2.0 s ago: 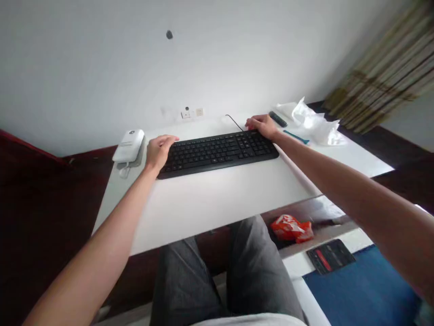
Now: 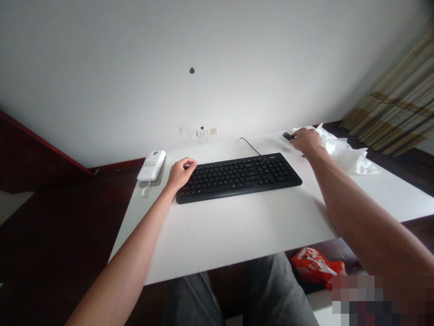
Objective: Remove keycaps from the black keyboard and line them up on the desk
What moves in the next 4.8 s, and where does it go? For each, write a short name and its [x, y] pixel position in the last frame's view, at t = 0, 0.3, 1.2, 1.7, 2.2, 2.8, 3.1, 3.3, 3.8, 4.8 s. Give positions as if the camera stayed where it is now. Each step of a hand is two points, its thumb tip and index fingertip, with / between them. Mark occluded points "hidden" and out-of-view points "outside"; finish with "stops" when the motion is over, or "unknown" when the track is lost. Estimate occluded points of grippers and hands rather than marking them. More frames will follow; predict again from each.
dark pen-shaped keycap puller tool: [290, 138] [232, 133] [220, 173] [222, 173] [211, 170] [220, 156] [219, 155] [220, 154] [223, 150] [225, 149]
left hand: [196, 163]/[196, 165] [199, 161]/[200, 155] [221, 172]/[216, 169] [220, 170]/[215, 164] [208, 164]/[211, 164] [216, 170]/[214, 162] [213, 166]/[211, 157] [213, 166]/[212, 156] [207, 164]/[211, 159] [211, 166]/[212, 158]
right hand: [289, 139]/[288, 137] [234, 139]/[236, 133] [221, 181]/[221, 168] [222, 183]/[221, 167] [214, 173]/[214, 163] [222, 155]/[221, 151] [220, 155]/[220, 152] [220, 155]/[220, 153] [226, 150]/[226, 143] [226, 148]/[228, 144]

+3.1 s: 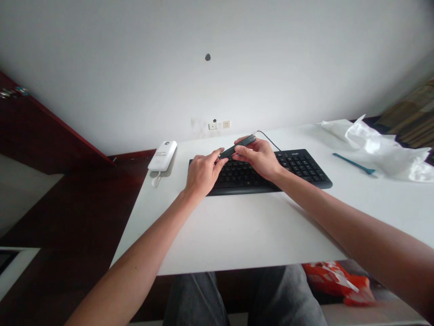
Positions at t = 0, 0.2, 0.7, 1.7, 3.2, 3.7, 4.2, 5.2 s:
dark pen-shaped keycap puller tool: [238, 147] [238, 146] [242, 142] [244, 141] [242, 141] [245, 141] [246, 141] [218, 142]
left hand: [226, 160]/[225, 150] [227, 160]/[225, 149] [220, 157]/[225, 152] [224, 160]/[226, 151] [201, 151]/[209, 148] unknown
right hand: [236, 148]/[236, 145] [236, 148]/[235, 145] [243, 142]/[243, 135] [244, 140]/[245, 136] [236, 146]/[240, 141] [239, 144]/[243, 139] [238, 145]/[242, 139] [209, 148]/[213, 143]

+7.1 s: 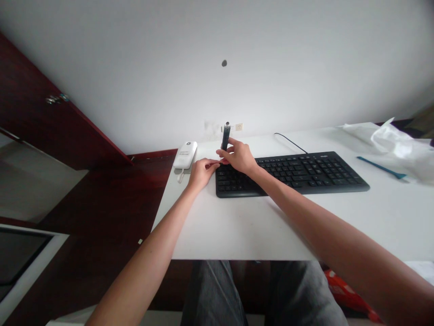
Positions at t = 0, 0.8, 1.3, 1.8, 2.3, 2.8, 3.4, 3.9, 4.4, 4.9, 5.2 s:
dark pen-shaped keycap puller tool: [225, 140] [263, 131] [268, 136] [268, 136] [268, 135] [268, 136] [282, 124] [262, 131] [252, 139] [241, 149] [238, 146]
small black keycap: [221, 162] [216, 161] [218, 141] stops
left hand: [219, 165]/[221, 163] [215, 162]/[217, 161] [218, 142]/[219, 143] [220, 145]/[222, 144] [218, 146]/[220, 139] [221, 151]/[222, 154] [223, 151]/[225, 154] [226, 154]/[226, 163] stops
right hand: [218, 152]/[221, 150] [249, 140]/[252, 140] [256, 141]/[257, 143] [256, 141]/[257, 145] [256, 141]/[257, 145] [256, 140]/[257, 143] [269, 131]/[270, 135] [249, 129]/[249, 138] [238, 144]/[238, 146] [231, 155]/[231, 156] [230, 152]/[231, 154]

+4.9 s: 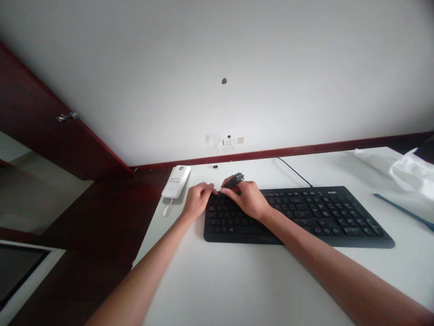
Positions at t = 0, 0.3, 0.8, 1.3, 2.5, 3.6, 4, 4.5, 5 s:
dark pen-shaped keycap puller tool: [233, 182] [231, 179] [234, 184] [228, 184] [231, 176] [237, 170] [239, 170] stops
small black keycap: hidden hidden hidden hidden [219, 193] [210, 185] [210, 185] stops
left hand: [213, 184]/[216, 195] [214, 185]/[217, 196] [214, 184]/[217, 196] [215, 188]/[217, 196] [218, 196]/[219, 195] [210, 184]/[209, 185] [211, 184]/[210, 185] stops
right hand: [222, 190]/[223, 188] [220, 187]/[223, 186] [219, 194]/[221, 193] [214, 191]/[220, 193] [219, 183]/[221, 187] [225, 172]/[225, 179] [227, 171]/[226, 177] stops

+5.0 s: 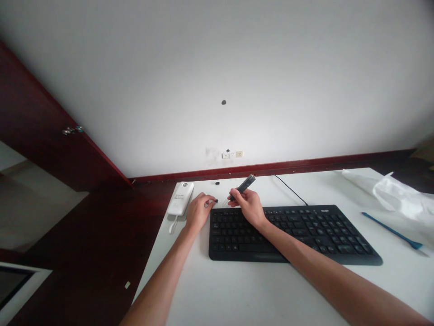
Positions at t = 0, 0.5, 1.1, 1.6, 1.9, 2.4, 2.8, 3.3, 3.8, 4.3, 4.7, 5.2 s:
small black keycap: [216, 200] [216, 202] [216, 200] [223, 182] [226, 181] [223, 182] stops
left hand: [214, 203]/[216, 202] [216, 202]/[217, 201] [216, 203]/[219, 200] [222, 184]/[227, 182] [225, 183]/[229, 182] [222, 184]/[227, 182] [222, 184]/[226, 180] [221, 185]/[225, 177] [220, 185]/[225, 178] [218, 186]/[222, 176] stops

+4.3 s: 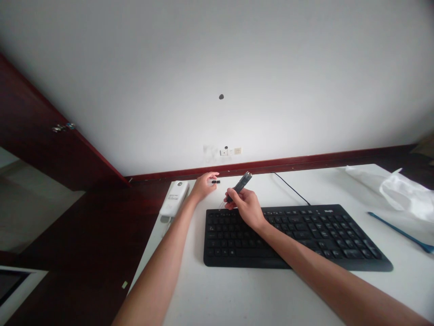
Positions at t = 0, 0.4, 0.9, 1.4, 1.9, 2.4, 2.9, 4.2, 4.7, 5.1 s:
left hand: [214, 185]/[219, 174] [213, 184]/[217, 172] [214, 184]/[217, 173] [214, 184]/[218, 174] [214, 184]/[218, 174] [217, 184]/[221, 174] [214, 185]/[218, 173] [212, 180]/[214, 173] [215, 212]/[221, 210] [221, 215]/[224, 214]

